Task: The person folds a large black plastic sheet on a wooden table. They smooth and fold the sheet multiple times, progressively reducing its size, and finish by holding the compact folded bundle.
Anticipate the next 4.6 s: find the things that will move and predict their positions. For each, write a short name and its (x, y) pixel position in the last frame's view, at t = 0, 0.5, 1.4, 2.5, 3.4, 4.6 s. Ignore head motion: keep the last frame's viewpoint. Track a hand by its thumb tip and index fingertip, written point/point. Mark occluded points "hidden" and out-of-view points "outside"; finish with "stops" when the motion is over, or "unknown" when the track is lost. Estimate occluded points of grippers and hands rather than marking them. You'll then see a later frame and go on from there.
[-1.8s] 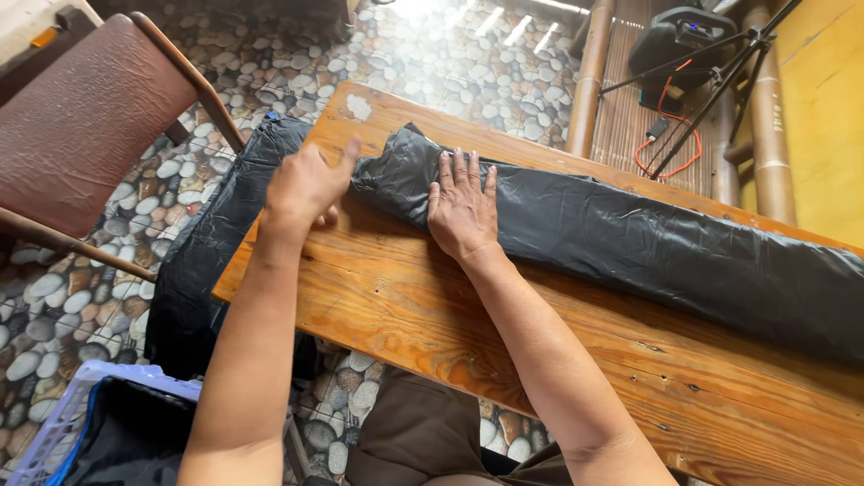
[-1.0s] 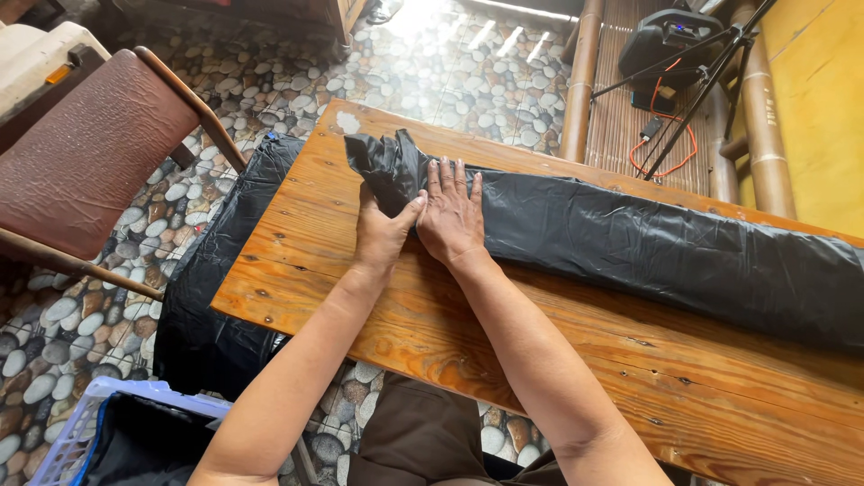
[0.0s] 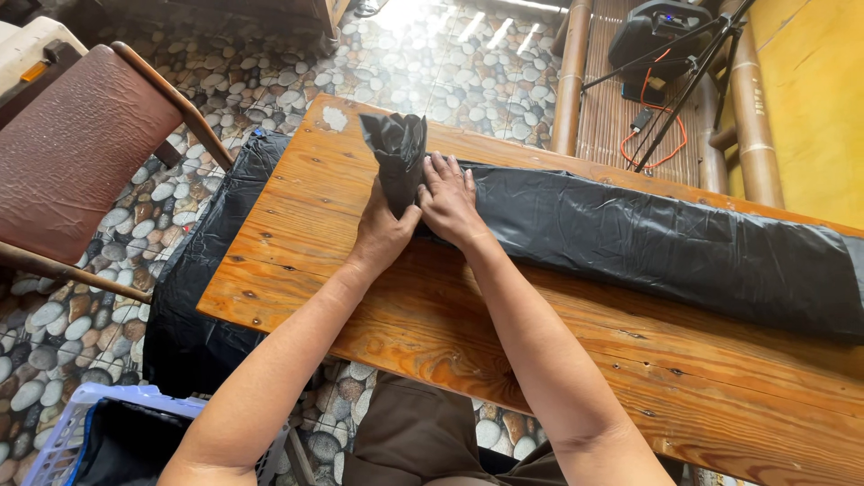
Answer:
folded black plastic sheet: (628, 239) (643, 245) (650, 241) (644, 241) (659, 246) (675, 250)
left hand: (417, 204)/(400, 175) (420, 222)/(424, 165) (428, 224)/(439, 180) (464, 197)/(460, 169) (462, 196)/(421, 181) (483, 218)/(464, 170)
right hand: (418, 189)/(425, 159) (457, 156)/(459, 135) (428, 183)/(439, 158) (505, 161)/(509, 144) (469, 171)/(498, 137) (516, 176)/(532, 140)

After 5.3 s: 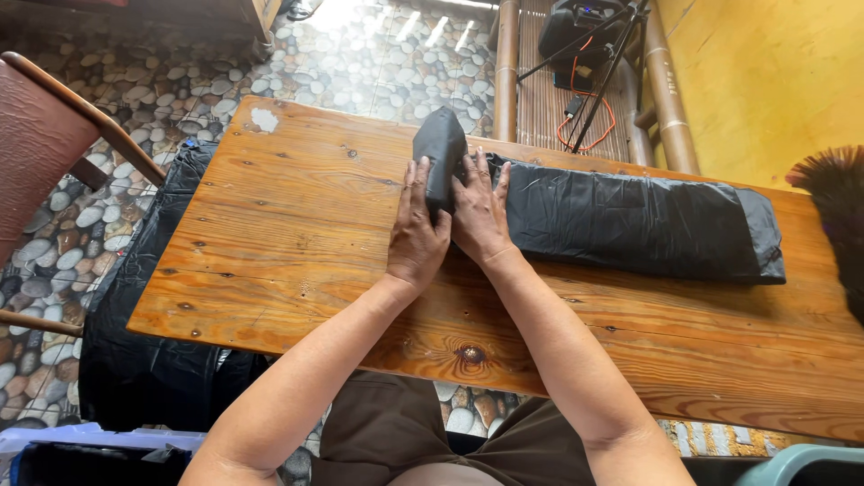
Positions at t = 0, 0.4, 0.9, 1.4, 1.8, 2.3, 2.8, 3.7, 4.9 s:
folded black plastic sheet: (601, 216) (601, 216) (600, 216) (600, 211) (599, 211) (601, 209) (604, 213) (605, 214) (619, 214)
left hand: (439, 213)/(426, 159) (455, 224)/(449, 167) (457, 227)/(468, 176) (460, 218)/(465, 182) (491, 192)/(491, 161) (492, 191)/(491, 160) (498, 195)/(497, 164) (505, 203)/(498, 173) (523, 179)/(524, 141)
right hand: (440, 209)/(446, 175) (478, 184)/(471, 163) (476, 209)/(474, 178) (493, 172)/(495, 147) (499, 174)/(504, 147) (521, 181)/(522, 163) (505, 187)/(526, 163) (524, 182)/(530, 166) (542, 196)/(545, 165)

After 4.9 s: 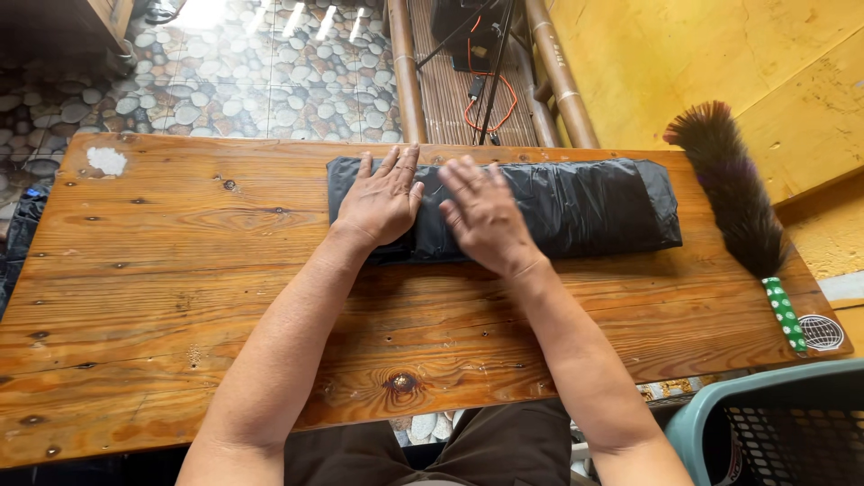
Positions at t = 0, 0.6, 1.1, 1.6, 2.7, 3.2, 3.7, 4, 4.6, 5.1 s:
folded black plastic sheet: (520, 207) (503, 207) (507, 208) (506, 207) (501, 207) stops
left hand: (421, 185)/(415, 144) (384, 162)/(372, 123) (380, 215)/(340, 207) (373, 219)/(332, 192) (417, 255)/(410, 201) (417, 255)/(409, 199) (395, 260)/(399, 191) (387, 241)/(384, 172) (382, 223)/(350, 159) (369, 221)/(346, 164)
right hand: (442, 202)/(439, 168) (407, 237)/(395, 205) (410, 235)/(397, 204) (411, 236)/(398, 205) (641, 246)/(639, 246) (617, 241)/(633, 225) (412, 241)/(409, 202) (406, 241)/(401, 206) (390, 185)/(395, 166) (386, 175)/(393, 169)

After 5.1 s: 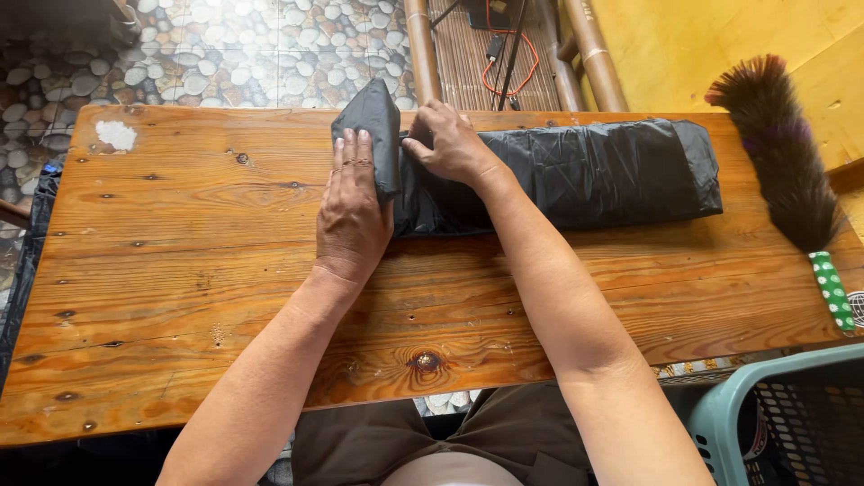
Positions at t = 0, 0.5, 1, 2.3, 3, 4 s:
left hand: (389, 195)/(365, 134) (383, 193)/(364, 135) (384, 196)/(372, 137) (395, 216)/(399, 158) (411, 224)/(403, 162) (437, 182)/(418, 142)
right hand: (405, 145)/(412, 139) (400, 142)/(412, 137) (394, 143)/(401, 135) (415, 140)/(428, 130) (401, 143)/(401, 107) (498, 177)/(504, 141)

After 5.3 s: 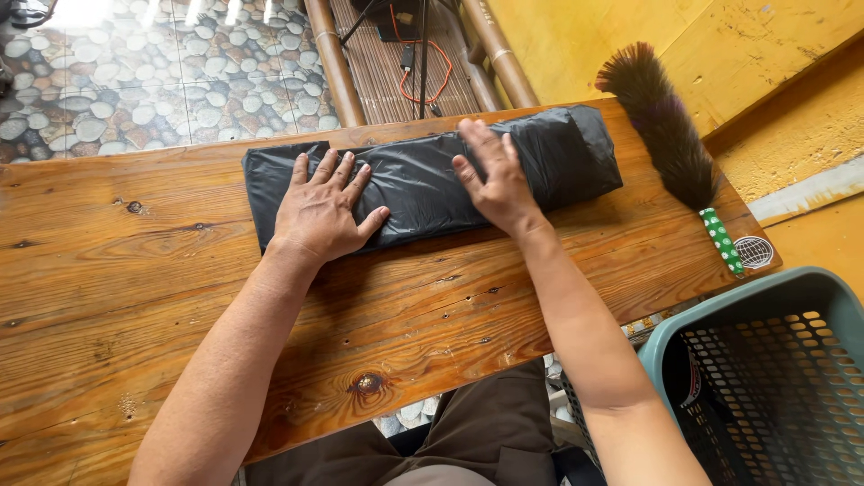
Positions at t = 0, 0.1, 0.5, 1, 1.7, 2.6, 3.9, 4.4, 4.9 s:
folded black plastic sheet: (432, 184) (432, 183) (428, 182) (433, 174) (440, 169) (452, 161) (369, 176) (363, 180) (360, 178)
left hand: (391, 209)/(369, 169) (391, 209)/(369, 168) (392, 206)/(369, 167) (392, 207)/(370, 168) (390, 209)/(368, 168) (387, 212)/(366, 170) (374, 234)/(322, 174) (321, 229)/(291, 165) (325, 236)/(293, 167)
right hand: (457, 160)/(459, 125) (493, 153)/(502, 128) (551, 200)/(545, 208) (515, 173)/(527, 185) (478, 179)/(500, 174) (497, 167)/(514, 166) (441, 211)/(397, 164) (442, 205)/(402, 155) (427, 204)/(373, 166)

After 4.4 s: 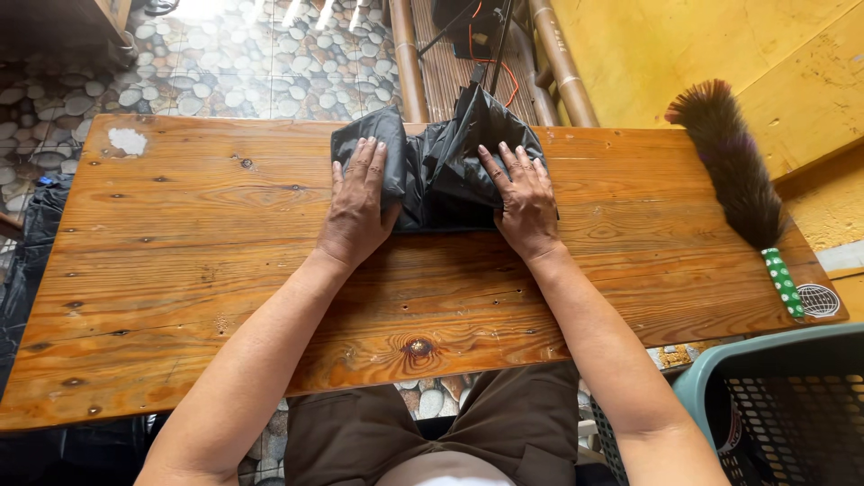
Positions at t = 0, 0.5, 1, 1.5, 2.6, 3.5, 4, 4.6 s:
folded black plastic sheet: (440, 169) (438, 166) (437, 161) (433, 165) (429, 164) (424, 168) (416, 167) (411, 169)
left hand: (396, 207)/(384, 145) (397, 215)/(385, 147) (411, 225)/(440, 169) (421, 221)/(437, 178) (411, 212)/(419, 176) (374, 215)/(362, 154) (358, 202)/(338, 151) (364, 204)/(340, 151)
right hand: (505, 203)/(479, 151) (492, 199)/(452, 156) (486, 209)/(447, 166) (484, 215)/(444, 169) (520, 212)/(519, 174) (495, 203)/(460, 169) (470, 216)/(435, 179) (403, 184)/(396, 153)

